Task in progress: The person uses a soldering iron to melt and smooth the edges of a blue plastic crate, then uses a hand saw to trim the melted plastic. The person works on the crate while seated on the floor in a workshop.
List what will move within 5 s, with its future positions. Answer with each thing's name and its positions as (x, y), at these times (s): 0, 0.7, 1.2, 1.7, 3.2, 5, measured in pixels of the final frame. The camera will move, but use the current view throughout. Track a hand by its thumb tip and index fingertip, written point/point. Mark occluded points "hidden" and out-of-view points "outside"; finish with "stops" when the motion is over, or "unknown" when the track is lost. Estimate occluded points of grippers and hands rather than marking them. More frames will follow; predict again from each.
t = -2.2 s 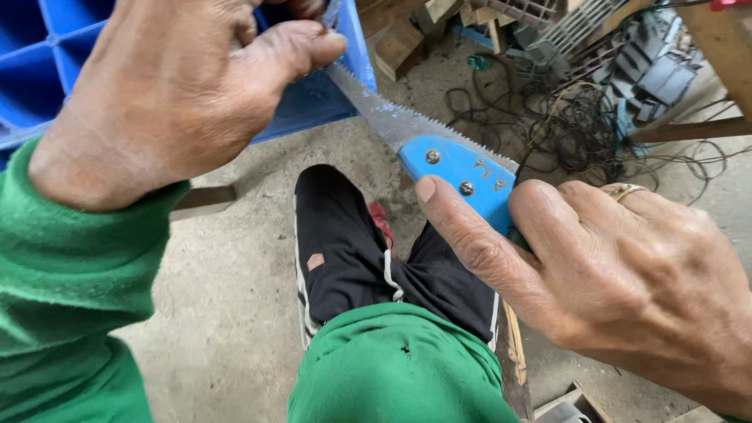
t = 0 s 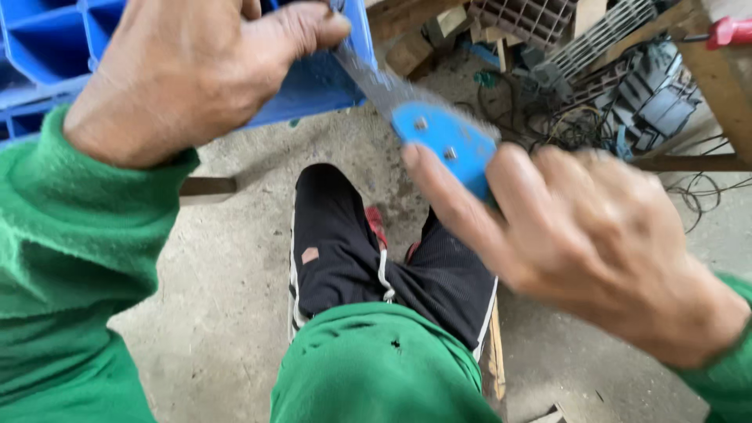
blue-handled hand saw: (435, 135) (426, 151) (460, 218) (423, 199) (409, 227) (391, 219)
blue plastic crate: (82, 59) (60, 70) hidden hidden (73, 88) (93, 87)
left hand: (310, 32)/(302, 22) (290, 24)/(269, 31) unknown
right hand: (485, 164)/(390, 125) (448, 151)/(355, 112) (487, 275)/(494, 199) (453, 253)/(450, 178) (431, 280)/(442, 199) (400, 260)/(419, 176)

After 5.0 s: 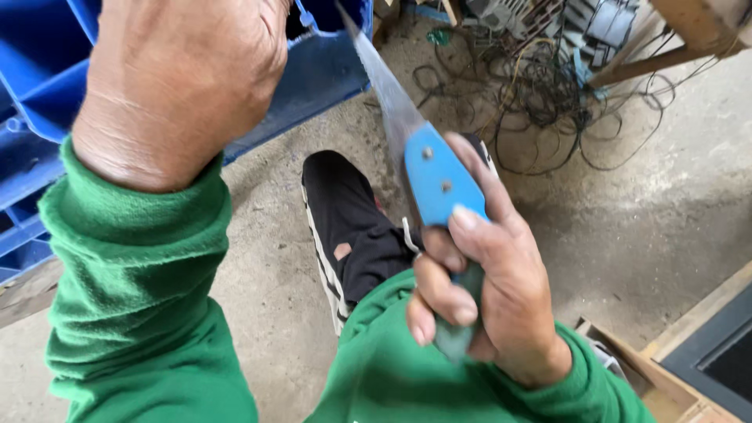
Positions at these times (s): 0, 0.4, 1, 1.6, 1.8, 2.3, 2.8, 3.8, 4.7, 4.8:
blue-handled hand saw: (431, 165) (419, 139) (447, 164) (420, 167) (420, 177) (415, 164) (413, 159) (417, 182) (417, 165) (422, 169)
blue plastic crate: (65, 82) (42, 60) (54, 45) (67, 28) (70, 10) (68, 22) (78, 15) (93, 28) (52, 13) (48, 20)
right hand: (458, 200)/(446, 117) (464, 221)/(453, 144) (485, 229)/(471, 152) (453, 223)/(438, 152) (457, 237)/(445, 163) (444, 207)/(436, 134) (446, 205)/(436, 131) (439, 190)/(427, 122) (455, 217)/(439, 156) (456, 216)/(440, 155)

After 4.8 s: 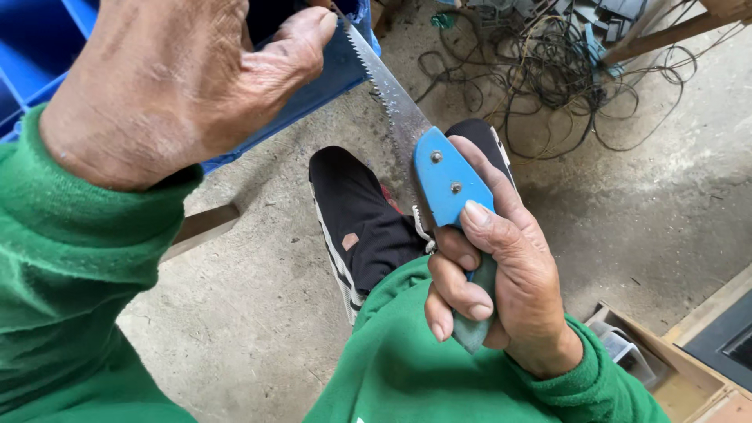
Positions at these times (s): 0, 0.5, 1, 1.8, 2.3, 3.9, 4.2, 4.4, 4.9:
blue-handled hand saw: (441, 168) (423, 153) (424, 174) (426, 166) (434, 155) (436, 155) (435, 176) (441, 188) (473, 63)
blue plastic crate: (53, 53) (52, 61) (54, 53) (44, 46) (51, 53) (8, 59) outside outside outside
left hand: (280, 42)/(274, 5) (281, 46)/(286, 22) (288, 42)/(281, 27) (271, 39)/(278, 23) (264, 43)/(277, 18) (259, 6)/(255, 9) (333, 46)/outside (311, 76)/outside outside
right hand: (480, 216)/(459, 150) (462, 199)/(439, 131) (459, 202)/(437, 134) (467, 207)/(440, 140) (473, 197)/(444, 131) (474, 193)/(446, 125) (466, 219)/(449, 149) (474, 227)/(456, 158) (503, 106)/(493, 25)

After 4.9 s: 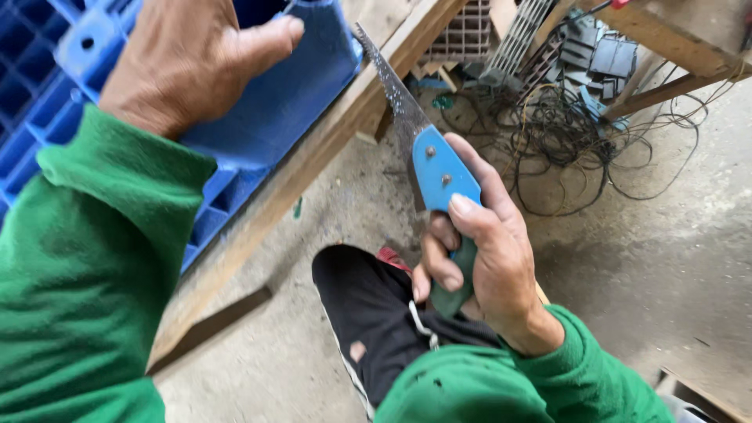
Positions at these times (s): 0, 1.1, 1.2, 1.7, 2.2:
blue-handled hand saw: (435, 163) (459, 65) (449, 62) (411, 93) (391, 108)
blue plastic crate: (76, 100) hidden hidden outside outside
left hand: (281, 42)/(242, 24) outside outside outside outside
right hand: (458, 201)/(452, 130) (464, 119)/(482, 72) (446, 117)/(472, 71) (397, 139)/(432, 104) (385, 153)/(415, 118)

